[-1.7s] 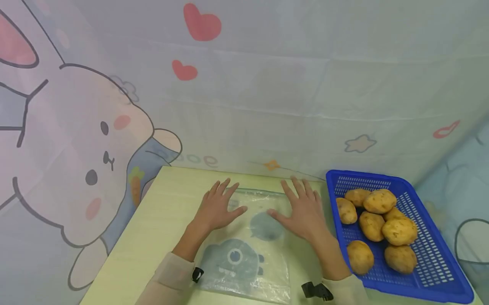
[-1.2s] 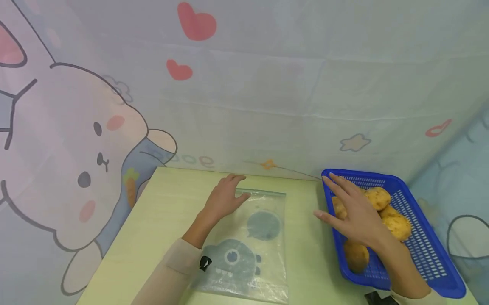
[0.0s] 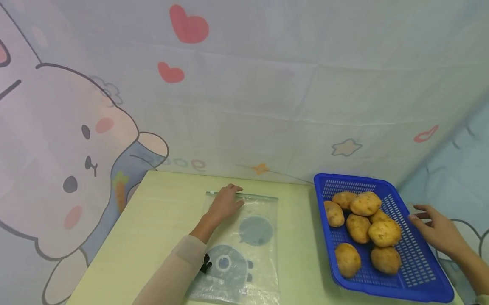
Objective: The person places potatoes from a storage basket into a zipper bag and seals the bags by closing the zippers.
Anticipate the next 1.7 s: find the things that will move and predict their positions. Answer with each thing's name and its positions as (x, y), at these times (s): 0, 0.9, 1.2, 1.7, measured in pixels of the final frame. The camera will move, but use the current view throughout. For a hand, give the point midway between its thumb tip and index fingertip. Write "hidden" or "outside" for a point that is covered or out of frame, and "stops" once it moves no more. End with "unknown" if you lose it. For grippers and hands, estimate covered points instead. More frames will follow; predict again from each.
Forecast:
clear zipper bag with blue print: (238, 249) (237, 250) (237, 250) (254, 244)
left hand: (242, 193) (239, 197) (239, 198) (259, 190)
right hand: (399, 207) (396, 218) stops

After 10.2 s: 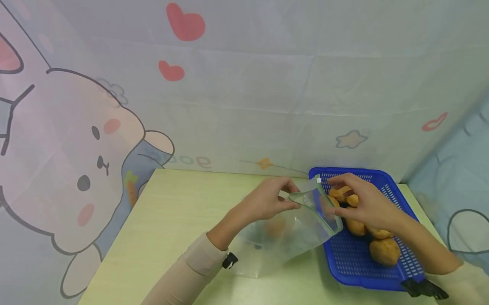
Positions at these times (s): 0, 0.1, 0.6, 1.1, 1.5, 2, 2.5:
round brownish potato: (274, 225) (269, 227) (267, 235) stops
large bright yellow potato: (380, 229) (380, 229) (381, 225) (380, 224) (359, 209) (321, 205) (316, 206)
right hand: (322, 194) (329, 192) (362, 205) (367, 218) (349, 204) (313, 201) (310, 201)

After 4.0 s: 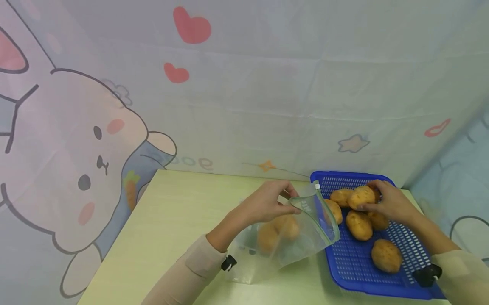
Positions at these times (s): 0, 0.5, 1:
oval speckled yellow potato: (362, 198) (339, 200) (327, 212)
right hand: (352, 193) (333, 195) (317, 207)

